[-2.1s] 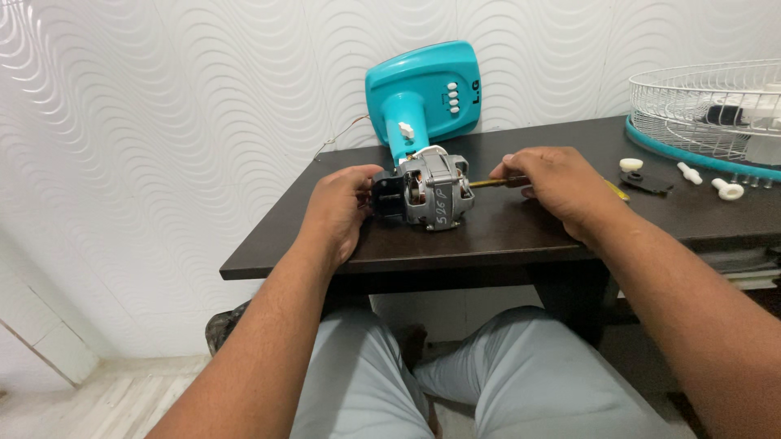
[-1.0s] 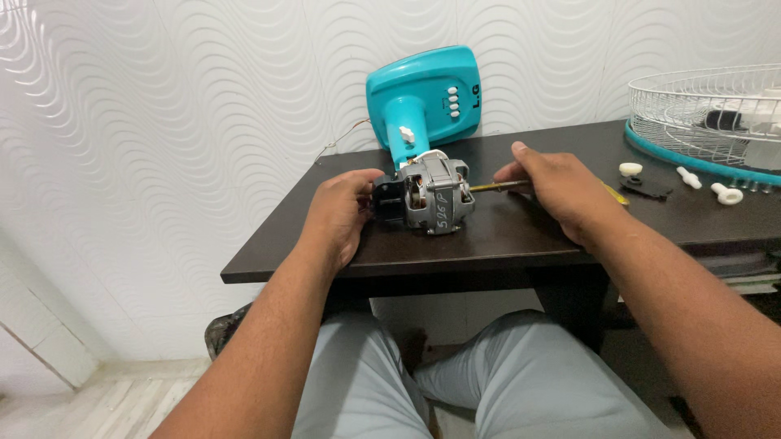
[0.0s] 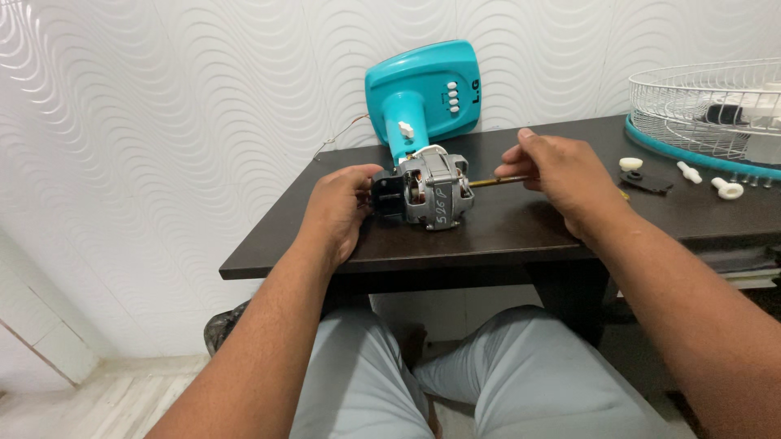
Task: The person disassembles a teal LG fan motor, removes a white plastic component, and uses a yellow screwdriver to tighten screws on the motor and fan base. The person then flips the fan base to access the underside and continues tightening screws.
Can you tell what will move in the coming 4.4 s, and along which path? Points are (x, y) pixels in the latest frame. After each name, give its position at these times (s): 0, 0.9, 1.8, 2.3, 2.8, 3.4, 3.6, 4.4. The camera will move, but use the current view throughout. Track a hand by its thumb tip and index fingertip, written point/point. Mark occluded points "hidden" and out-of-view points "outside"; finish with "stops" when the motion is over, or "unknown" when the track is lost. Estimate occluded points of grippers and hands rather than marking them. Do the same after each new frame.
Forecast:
right hand: (523, 133)/(506, 167) (509, 140)/(495, 173) (518, 143)/(503, 184) (530, 131)/(507, 174) (518, 135)/(499, 175) (497, 164)/(498, 182) (497, 166)/(500, 181) (518, 190)/(512, 156)

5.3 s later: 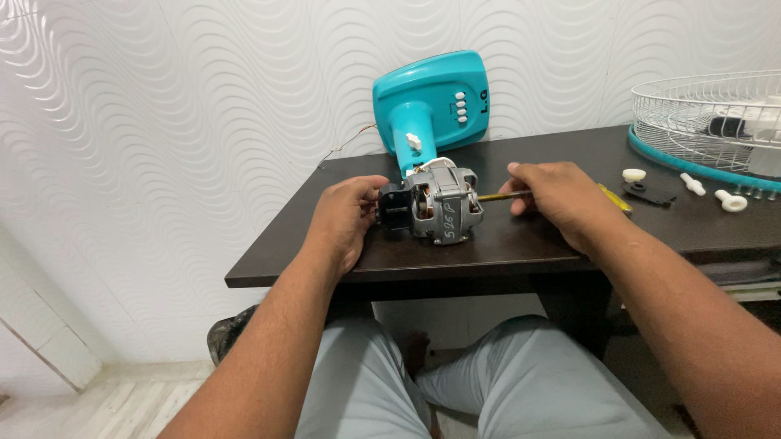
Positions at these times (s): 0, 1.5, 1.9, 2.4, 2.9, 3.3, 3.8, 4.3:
teal fan base with neck: (425, 112) (425, 112) (425, 112) (425, 112) (425, 112) (425, 112) (386, 124) (391, 127)
grey metal fan motor: (438, 205) (440, 203) (440, 203) (438, 204) (440, 202) (441, 202) (468, 206) (520, 188)
left hand: (374, 190)/(388, 182) (375, 183)/(387, 180) (376, 184)/(388, 180) (373, 189)/(388, 181) (375, 188)/(388, 183) (375, 189)/(389, 180) (383, 188)/(400, 180) (409, 200)/(433, 195)
right hand: (515, 168)/(505, 195) (532, 159)/(523, 168) (514, 182)/(505, 196) (511, 191)/(507, 193) (515, 181)/(512, 185) (514, 186)/(510, 183) (530, 158)/(530, 160) (472, 179)/(566, 138)

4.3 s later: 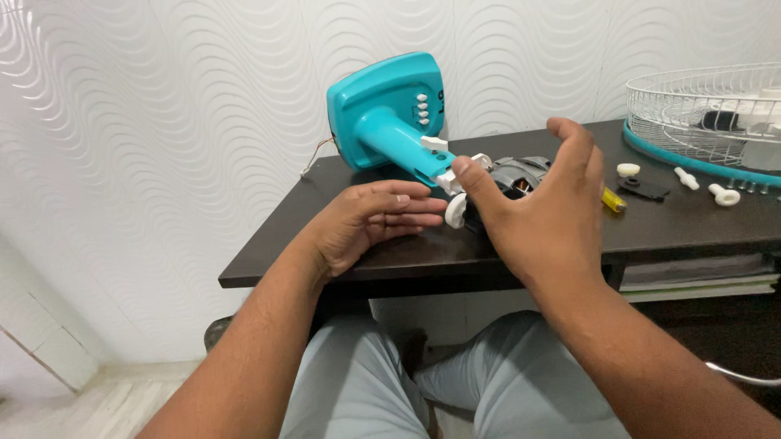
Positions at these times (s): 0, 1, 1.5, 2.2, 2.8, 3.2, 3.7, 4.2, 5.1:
teal fan base with neck: (382, 122) (382, 122) (278, 125) (232, 159) (238, 157) (239, 147) (234, 145) (235, 146) (239, 151)
grey metal fan motor: (512, 182) (510, 172) (503, 177) (496, 166) (492, 163) (491, 170) stops
white plastic wing knob: (433, 144) (433, 144) (433, 144) (433, 144) (433, 144) (433, 144) (412, 203) stops
left hand: (401, 196)/(426, 191) (379, 173)/(382, 146) (380, 210)/(379, 162) (385, 227)/(406, 173) (386, 230)/(406, 181) (387, 232)/(398, 193) (385, 236)/(414, 195) (387, 233)/(405, 200) (388, 235)/(412, 201)
right hand: (464, 174)/(559, 131) (480, 205)/(527, 120) (490, 226)/(508, 116) (501, 219)/(504, 116) (485, 196)/(503, 125) (425, 214)/(437, 183) (403, 211)/(424, 194) (405, 194)/(445, 219) (409, 196)/(436, 228)

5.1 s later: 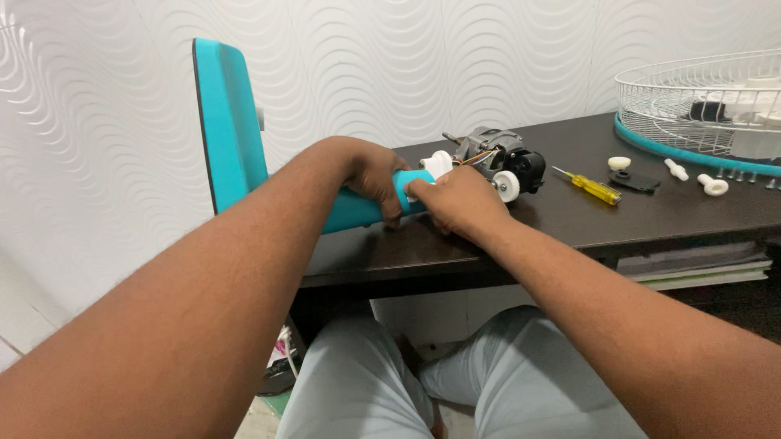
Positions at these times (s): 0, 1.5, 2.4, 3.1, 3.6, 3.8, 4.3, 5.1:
teal fan base with neck: (239, 149) (227, 149) (221, 152) (214, 165) (216, 162) (220, 165) stops
white plastic wing knob: (415, 191) (415, 191) (406, 190) (401, 200) (406, 200) (407, 197) (406, 200) (402, 203)
left hand: (389, 229)/(411, 195) (382, 232)/(401, 201) (374, 230)/(397, 196) stops
right hand: (408, 190)/(436, 221) (437, 179)/(433, 213) (397, 200)/(413, 195) (419, 172)/(422, 213) (392, 195)/(429, 229) (400, 213)/(424, 216) (422, 179)/(434, 203) (414, 193)/(421, 173)

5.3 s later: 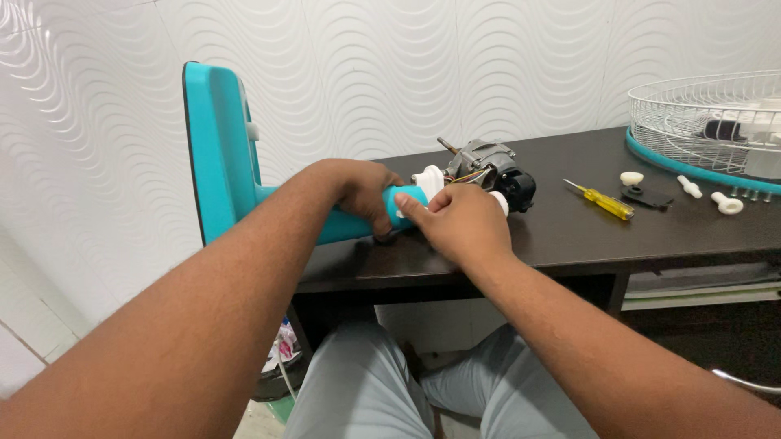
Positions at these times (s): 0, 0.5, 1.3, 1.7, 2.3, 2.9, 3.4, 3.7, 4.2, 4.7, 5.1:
white plastic wing knob: (404, 210) (413, 212) (412, 215) (421, 210) (409, 210) (412, 211) stops
right hand: (401, 201)/(438, 218) (438, 210)/(424, 191) (430, 219)/(417, 191) (406, 209)/(433, 221) (412, 206)/(431, 215) (415, 208)/(431, 202) (417, 212)/(417, 193) (415, 204)/(434, 209) (419, 208)/(418, 203) (433, 220)/(413, 202) (435, 212)/(433, 196)

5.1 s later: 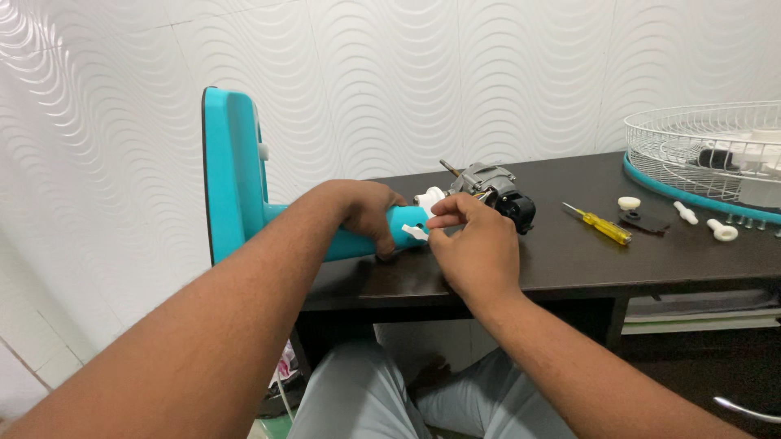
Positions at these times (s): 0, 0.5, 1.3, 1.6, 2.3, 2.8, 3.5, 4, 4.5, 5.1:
white plastic wing knob: (415, 232) (418, 229) (420, 255) (407, 265) (416, 279) (642, 221) (687, 207) (664, 213) (692, 221) (692, 221)
yellow screwdriver: (602, 224) (602, 224) (602, 224) (602, 224) (602, 224) (602, 224) (602, 224) (602, 224) (601, 224) (575, 237)
right hand: (438, 228)/(436, 212) (413, 239)/(431, 230) (433, 231)/(427, 220) (418, 244)/(419, 240) (418, 278)/(416, 268) (662, 238)/(675, 235) (700, 206)/(695, 198) (677, 216)/(674, 204) (575, 232)/(583, 215) (583, 235)/(580, 223)

